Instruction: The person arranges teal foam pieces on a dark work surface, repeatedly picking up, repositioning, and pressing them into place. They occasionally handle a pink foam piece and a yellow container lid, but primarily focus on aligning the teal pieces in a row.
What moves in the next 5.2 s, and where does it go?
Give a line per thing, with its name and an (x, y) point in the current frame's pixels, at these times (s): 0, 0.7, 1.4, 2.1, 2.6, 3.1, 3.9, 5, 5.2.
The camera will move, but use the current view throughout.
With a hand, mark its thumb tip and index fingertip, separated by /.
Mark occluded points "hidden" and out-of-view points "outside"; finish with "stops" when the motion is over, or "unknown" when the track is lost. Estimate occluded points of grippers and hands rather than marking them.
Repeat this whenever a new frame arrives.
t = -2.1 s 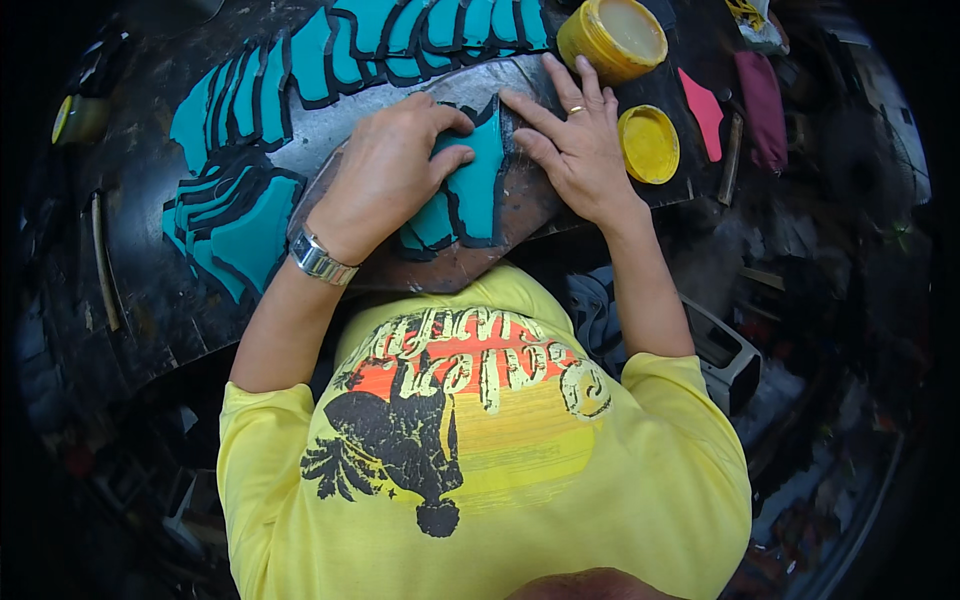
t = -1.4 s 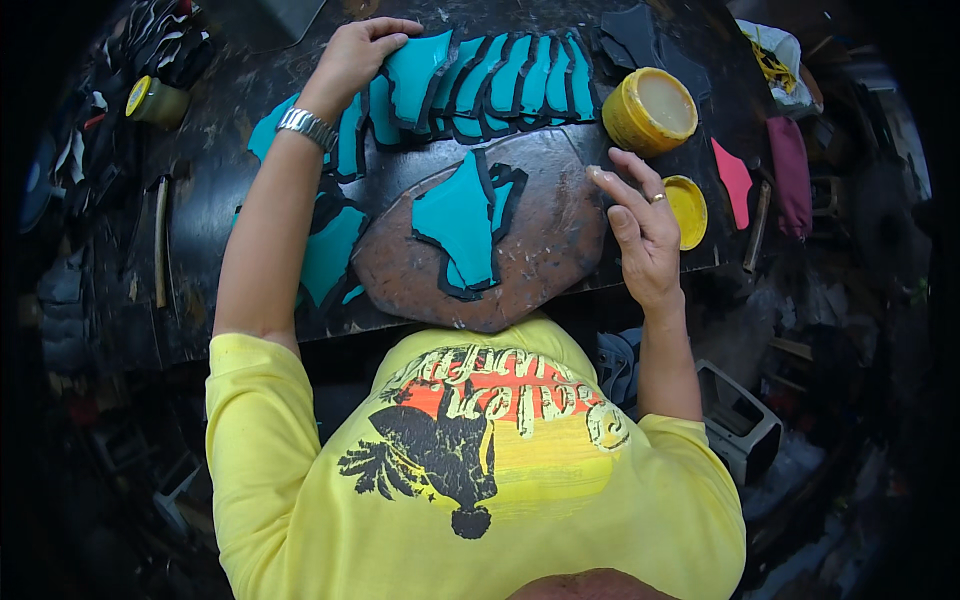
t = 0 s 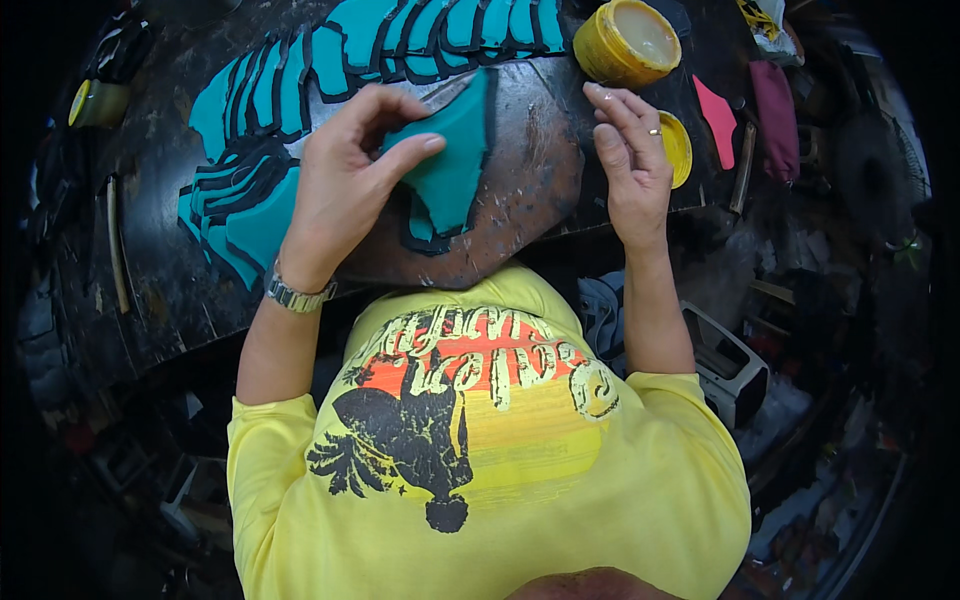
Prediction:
teal foam piece with black edging: (449, 154) (489, 175) (487, 152) (346, 28) (337, 37) (337, 37) (337, 37) (337, 37) hidden
teal foam piece with black edging: (423, 225) (423, 225) (423, 225) (423, 225) (442, 170) (449, 169) (471, 162) (471, 167) (379, 76)
left hand: (437, 152)/(421, 113) (486, 148)/(482, 118) (470, 111)/(473, 88) (360, 40)/(349, 0) (416, 167)/(408, 115) (440, 180)/(434, 115) (479, 146)/(480, 111) (476, 136)/(483, 114) (359, 41)/(382, 22)
right hand: (586, 130)/(585, 94) (532, 190)/(519, 149) (556, 207)/(537, 173) (677, 65)/(667, 44) (659, 69)/(684, 43) (544, 157)/(548, 123) (566, 146)/(566, 102) (517, 209)/(512, 160) (570, 183)/(564, 142)

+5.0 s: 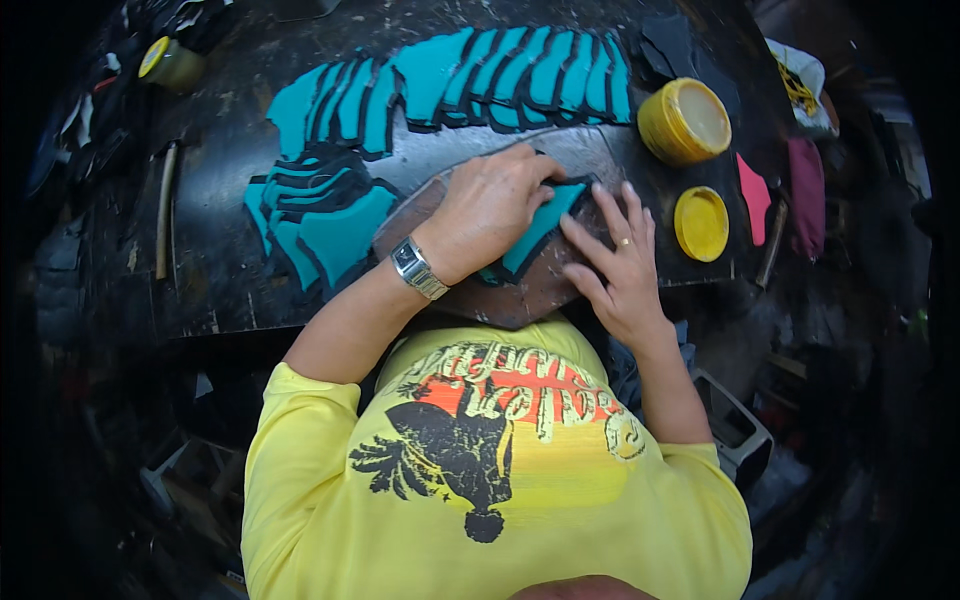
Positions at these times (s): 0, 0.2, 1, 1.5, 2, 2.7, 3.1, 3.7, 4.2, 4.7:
teal foam piece with black edging: (538, 219) (476, 120) (412, 73) (412, 73) (412, 73) (412, 73) (412, 73) (412, 73) (412, 73) hidden
teal foam piece with black edging: hidden (495, 209) (493, 206) (497, 209) (497, 209) (513, 221) (538, 220) (541, 217) (532, 186) (399, 82)
left hand: (544, 191)/(553, 171) (457, 81)/(479, 67) (471, 197)/(453, 145) (483, 216)/(482, 161) (487, 218)/(482, 156) (498, 186)/(504, 167) (528, 183)/(533, 172) (531, 206)/(534, 178) (514, 158)/(523, 139) (392, 54)/(394, 40)
right hand: (570, 263)/(571, 217) (622, 247)/(621, 208) (709, 125)/(718, 111) (661, 210)/(668, 193) (589, 201)/(592, 160) (591, 207)/(591, 167) (569, 196)/(568, 161) (577, 196)/(573, 159) (596, 255)/(587, 216) (615, 223)/(621, 184)

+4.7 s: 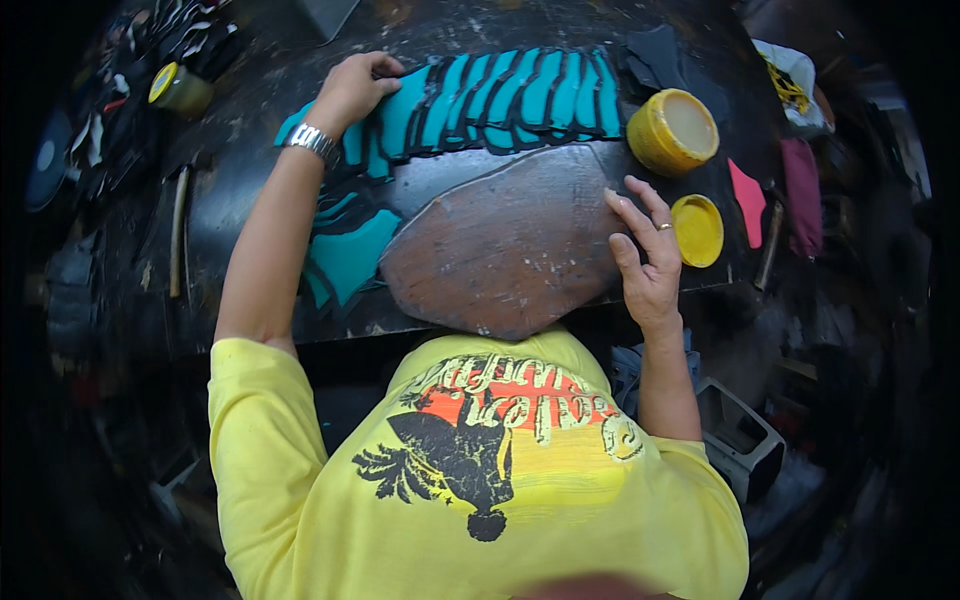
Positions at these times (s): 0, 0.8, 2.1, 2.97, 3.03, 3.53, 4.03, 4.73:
stack of teal and black foam pieces: (706, 92) (706, 92) hidden (700, 88) (699, 87) (736, 131) (474, 197) (442, 242)
left hand: (391, 81)/(393, 67) (411, 254)/(409, 238) (336, 263)/(256, 223) (255, 245)/(224, 223) (260, 245)/(230, 223) (446, 243)/(443, 208) (467, 205)/(483, 184) (435, 264)/(409, 201)
right hand: (608, 235)/(612, 197) (698, 132)/(706, 118) (530, 265)/(529, 202) (692, 111)/(721, 77) (693, 112)/(717, 75) (732, 108)/(769, 81) (489, 273)/(524, 147) (599, 225)/(645, 159)

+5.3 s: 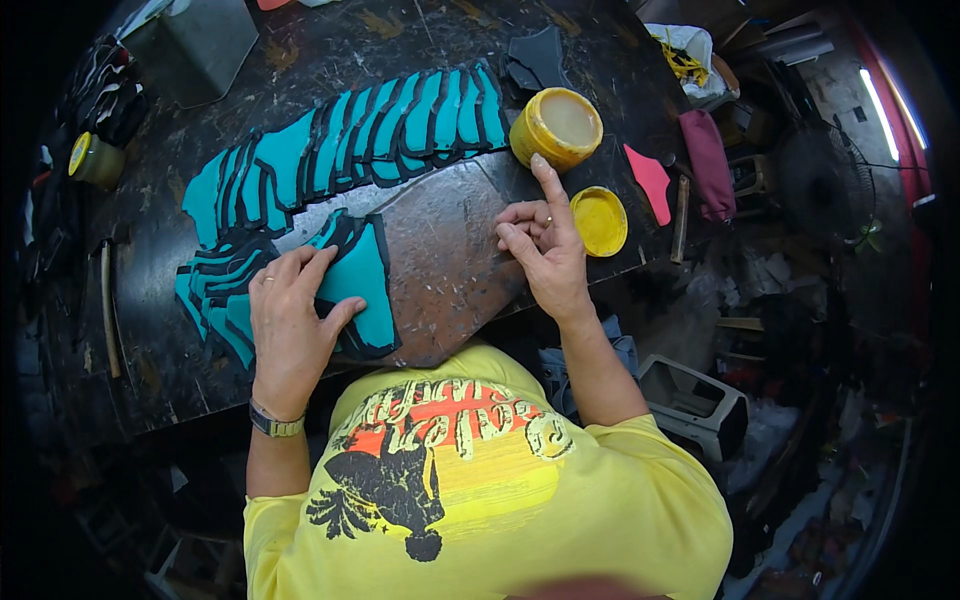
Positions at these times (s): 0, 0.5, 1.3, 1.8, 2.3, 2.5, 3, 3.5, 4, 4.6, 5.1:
stack of teal and black foam pieces: (351, 280) (362, 279) (364, 285) (308, 274) stops
teal foam piece with black edging: hidden hidden hidden (380, 287) (428, 273) (427, 275) (425, 274) (421, 273) (425, 271) (274, 156) (268, 163)
left hand: (353, 305)/(328, 250) (366, 290)/(348, 237) (368, 285)/(355, 231) (394, 277)/(392, 213) (426, 248)/(422, 206) (427, 253)/(420, 216) (418, 253)/(412, 219) (417, 284)/(407, 228) (416, 281)/(413, 222) (269, 123)/(274, 111) (392, 271)/(383, 216)
right hand: (500, 232)/(536, 160) (496, 231)/(522, 162) (487, 239)/(509, 171) (510, 222)/(518, 173) (476, 231)/(460, 203) (465, 243)/(452, 212) (470, 244)/(457, 209) (471, 264)/(457, 225) (483, 294)/(472, 256) (560, 198)/(559, 169) (586, 118)/(592, 99)

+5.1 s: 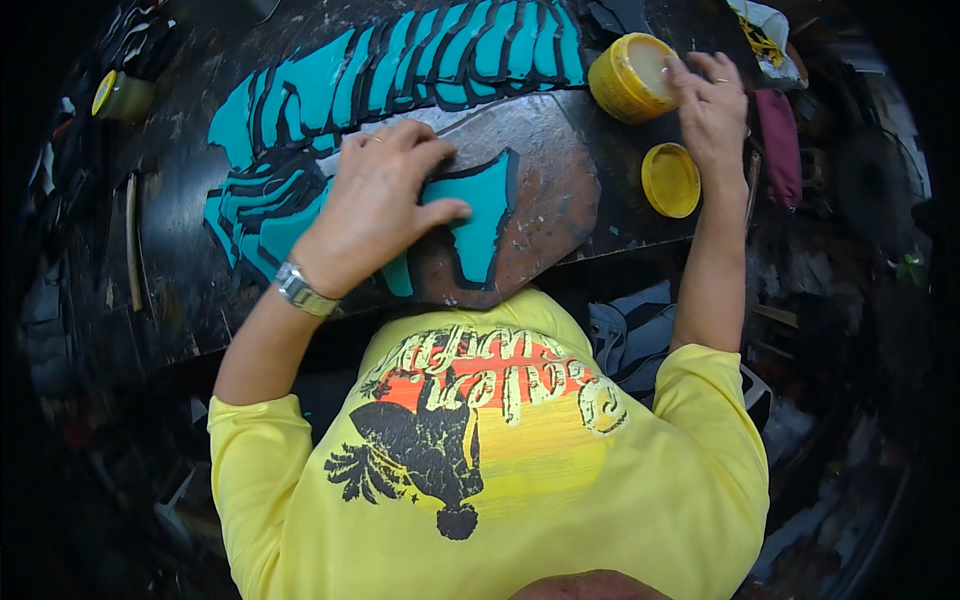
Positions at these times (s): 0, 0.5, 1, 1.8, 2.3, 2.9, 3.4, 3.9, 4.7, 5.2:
teal foam piece with black edging: (475, 211) (480, 213) (478, 215) (502, 228) (517, 221) (515, 219) (368, 86) (279, 103) (300, 85) (300, 85)
teal foam piece with black edging: (380, 232) (380, 232) (380, 232) (380, 232) (380, 232) (380, 232) (380, 232) (380, 232) (393, 228) (469, 212)
left hand: (449, 201)/(444, 142) (461, 214)/(461, 168) (460, 211)/(459, 166) (437, 163)/(418, 127) (481, 244)/(482, 199) (482, 233)/(468, 196) (329, 70)/(339, 60) (340, 108)/(329, 67) (385, 229)/(367, 188) (482, 173)/(474, 156)
right hand: (670, 71)/(676, 54) (545, 193)/(539, 158) (524, 248)/(506, 210) (579, 203)/(593, 145) (546, 217)/(553, 171) (536, 249)/(529, 202) (609, 167)/(632, 118) (656, 134)/(648, 111) (632, 159)/(641, 143) (529, 188)/(517, 150)

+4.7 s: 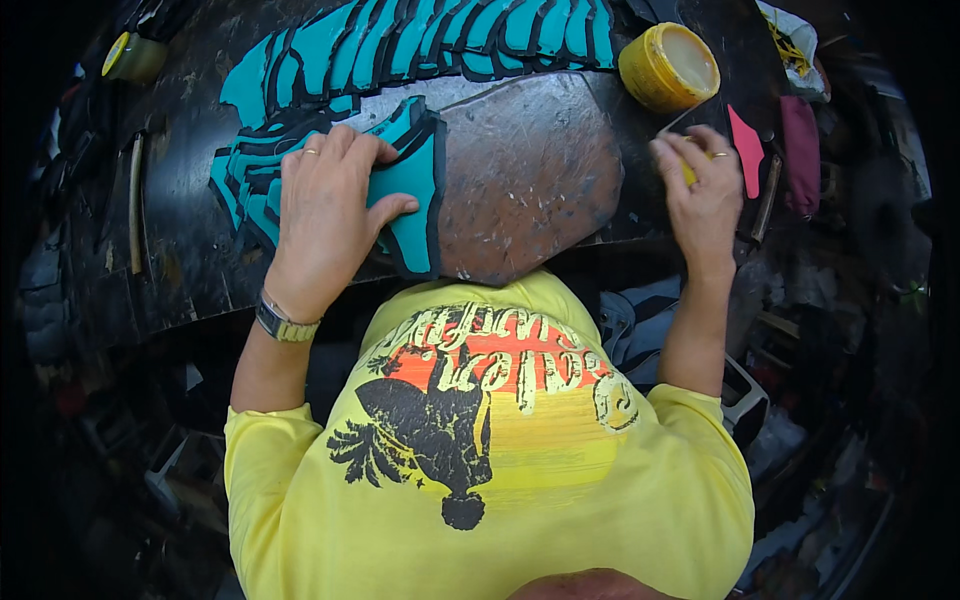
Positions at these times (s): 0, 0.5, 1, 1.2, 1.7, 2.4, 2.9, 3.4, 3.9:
teal foam piece with black edging: (410, 195) (490, 184) (490, 185) (490, 185) (293, 47) stops
teal foam piece with black edging: hidden hidden hidden hidden (393, 190) (404, 181) (479, 167) (497, 181) (496, 181)
left hand: (399, 196)/(383, 153) (504, 146)/(497, 128) (501, 145)/(495, 131) (500, 147)/(495, 131) (291, 8)/outside (397, 191)/(379, 131) (476, 169)/(475, 114) (491, 159)/(493, 124) (487, 155)/(490, 129)
right hand: (657, 147)/(667, 133) (551, 166)/(541, 127) (536, 222)/(524, 176) (545, 188)/(540, 138) (632, 182)/(623, 132) (693, 62)/(703, 49) (620, 151)/(625, 136) (536, 186)/(529, 137) (544, 172)/(534, 127)

